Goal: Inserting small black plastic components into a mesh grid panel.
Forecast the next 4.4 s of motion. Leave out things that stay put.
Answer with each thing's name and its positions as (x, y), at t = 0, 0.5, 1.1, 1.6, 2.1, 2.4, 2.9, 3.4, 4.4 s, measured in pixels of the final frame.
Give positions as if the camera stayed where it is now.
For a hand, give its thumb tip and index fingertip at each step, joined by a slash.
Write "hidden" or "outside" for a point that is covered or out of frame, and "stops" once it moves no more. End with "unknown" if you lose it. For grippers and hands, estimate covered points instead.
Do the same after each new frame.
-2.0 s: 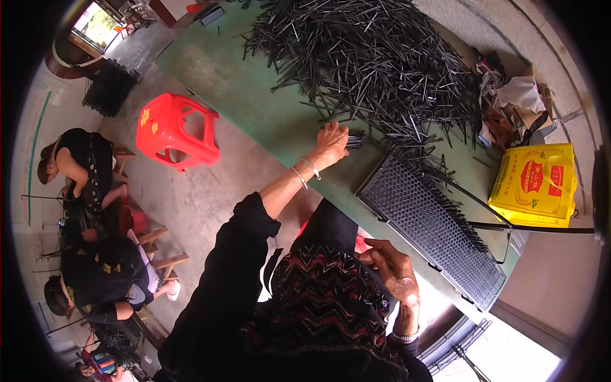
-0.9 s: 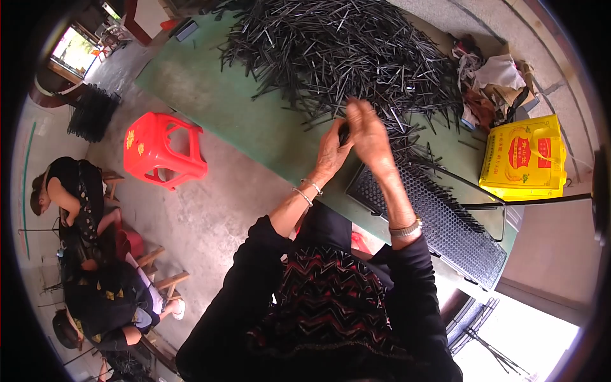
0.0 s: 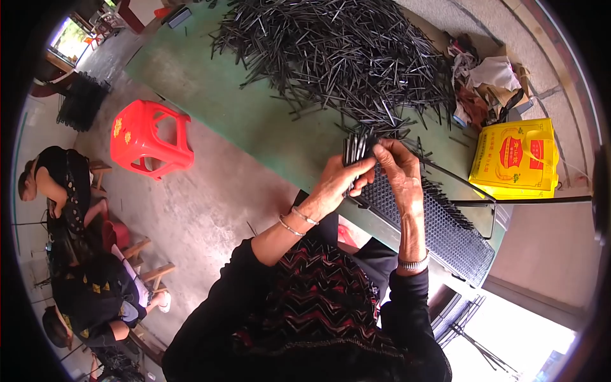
bundle of thin black plastic sticks: (357, 156) (354, 168) (346, 172) (342, 186) (345, 189) (348, 188) (349, 187) (348, 186) (348, 193)
left hand: (372, 160)/(371, 166) (366, 172)/(368, 179) (361, 174)/(362, 179) (352, 183)/(362, 188) (357, 187)/(364, 194) (359, 187)/(364, 193) (363, 187)/(366, 197) (365, 186)/(369, 197) (361, 190)/(368, 199)
right hand: (379, 145)/(376, 144) (376, 160)/(372, 157) (387, 162)/(382, 161) (401, 136)/(399, 132) (382, 139)/(385, 132) (385, 155)/(387, 145) (377, 176)/(375, 178) (377, 178)/(375, 178) (413, 149)/(413, 146)

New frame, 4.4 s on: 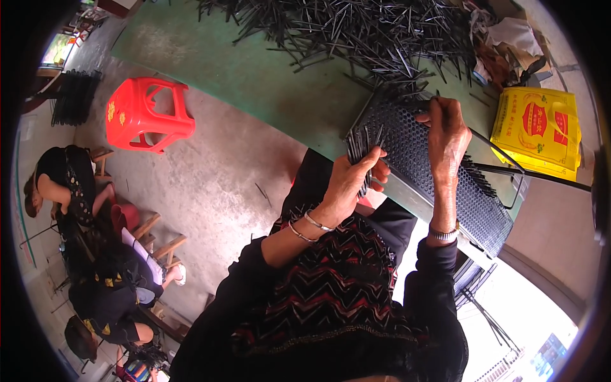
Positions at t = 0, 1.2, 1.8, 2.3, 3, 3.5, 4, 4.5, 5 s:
bundle of thin black plastic sticks: (363, 151) (367, 153) (372, 154) (373, 157) (374, 154) (378, 159) (384, 164) (374, 159) (381, 167)
left hand: (377, 148)/(385, 158) (380, 150)/(382, 167) (390, 153)/(393, 162) (390, 153)/(398, 153) (388, 154)/(396, 161) (392, 156)/(402, 161) (400, 166)/(407, 175) (393, 151)/(396, 158) (397, 164)/(406, 166)
right hand: (435, 103)/(434, 100) (417, 98)/(420, 93) (404, 138)/(398, 137) (440, 114)/(439, 108) (427, 110)/(427, 102) (421, 108)/(420, 98) (409, 147)/(404, 143) (455, 131)/(452, 127) (444, 119)/(447, 115)

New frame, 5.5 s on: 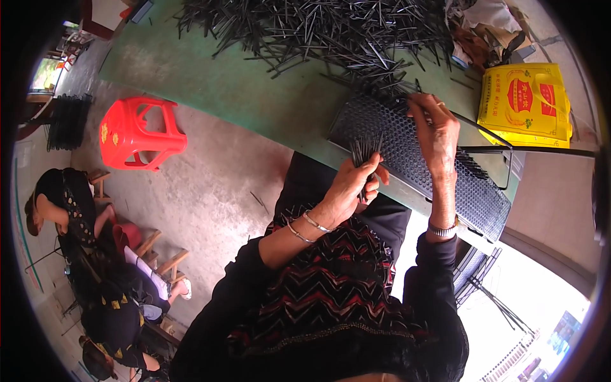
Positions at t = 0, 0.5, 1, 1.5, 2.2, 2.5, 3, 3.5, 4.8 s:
bundle of thin black plastic sticks: (365, 158) (365, 157) (372, 159) (370, 161) (374, 164) (375, 164) (374, 160) (372, 164) (387, 165)
left hand: (376, 155)/(384, 163) (378, 153)/(388, 163) (387, 163)/(393, 170) (384, 157)/(393, 159) (386, 159)/(392, 169) (387, 161)/(394, 168) (389, 160)/(395, 166) (388, 156)/(396, 165) (399, 167)/(406, 173)
right hand: (413, 103)/(412, 97) (409, 109)/(415, 95) (399, 148)/(396, 146) (441, 118)/(438, 112) (432, 111)/(429, 104) (418, 114)/(418, 103) (418, 121)/(419, 108) (423, 147)/(417, 145) (412, 151)/(411, 147)

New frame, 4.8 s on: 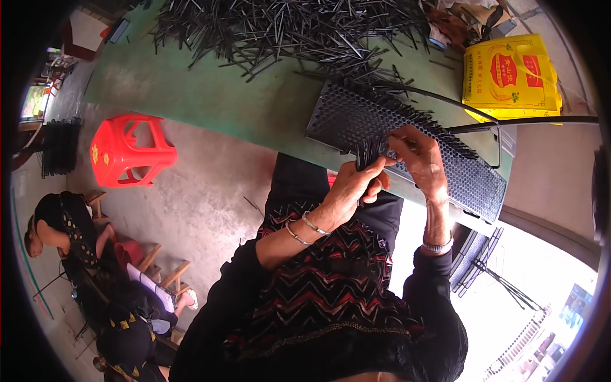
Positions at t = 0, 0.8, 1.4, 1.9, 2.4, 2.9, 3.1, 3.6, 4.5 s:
bundle of thin black plastic sticks: (369, 156) (367, 158) (362, 157) (345, 147) (333, 144) (332, 145) (330, 144) (329, 144) (337, 148)
left hand: (381, 156)/(391, 162) (379, 156)/(387, 167) (378, 154)/(388, 162) (358, 142)/(370, 154) (343, 137)/(356, 138) (340, 138)/(357, 140) (340, 138)/(357, 141) (339, 136)/(357, 139) (351, 143)/(363, 145)
right hand: (394, 138)/(393, 134) (425, 110)/(426, 103) (385, 137)/(381, 129) (370, 126)/(364, 127) (371, 69)/(365, 64) (363, 66)/(357, 62) (353, 70)/(347, 64) (354, 83)/(356, 64) (372, 75)/(371, 69)

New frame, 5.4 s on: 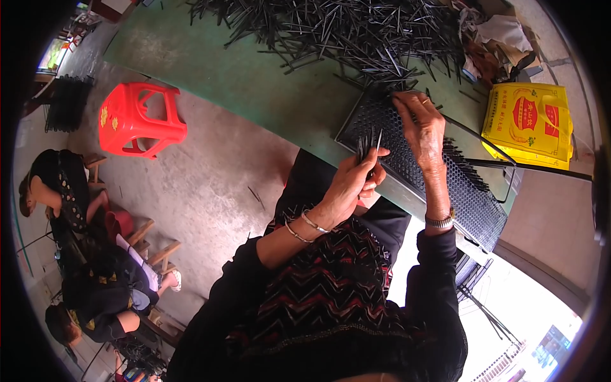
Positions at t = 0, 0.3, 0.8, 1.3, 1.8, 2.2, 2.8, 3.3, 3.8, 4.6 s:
bundle of thin black plastic sticks: (367, 152) (365, 151) (372, 157) (367, 156) (370, 155) (368, 155) (370, 162) (372, 161) (373, 161) (384, 163)
left hand: (375, 149)/(388, 157) (374, 148)/(385, 158) (387, 157)/(393, 161) (384, 155)/(390, 161) (391, 156)/(393, 162) (385, 154)/(390, 164) (382, 157)/(387, 166) (383, 161)/(389, 171) (387, 160)/(396, 170) (395, 166)/(393, 190)
right hand: (401, 103)/(399, 93) (398, 105)/(403, 89) (394, 139)/(388, 136) (396, 140)/(391, 138) (401, 144)/(398, 146) (400, 145)/(398, 144) (432, 109)/(431, 104) (411, 107)/(412, 99) (412, 115)/(415, 101) (402, 151)/(397, 153)

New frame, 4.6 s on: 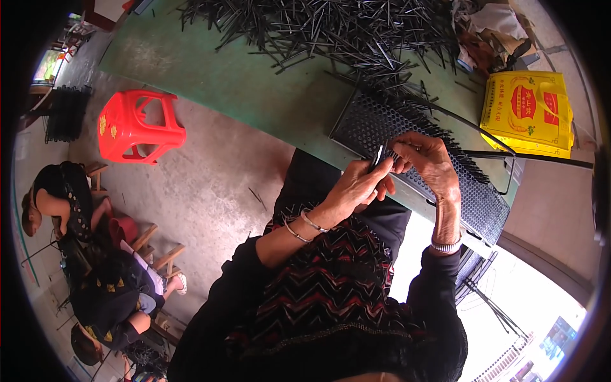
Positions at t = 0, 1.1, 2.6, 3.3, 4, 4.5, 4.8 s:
bundle of thin black plastic sticks: (379, 159) (376, 173) (380, 157) (383, 164) (388, 164) (392, 164) (393, 165)
left hand: (390, 161)/(389, 185) (384, 165)/(393, 177) (391, 160)/(396, 169) (396, 167)/(399, 176) (393, 168)/(401, 179) (395, 166)/(408, 177) (397, 166)/(407, 178)
right hand: (396, 146)/(392, 148) (429, 108)/(426, 100) (404, 147)/(398, 142) (445, 124)/(442, 118) (421, 117)/(422, 105) (405, 150)/(402, 143) (411, 155)/(406, 153)

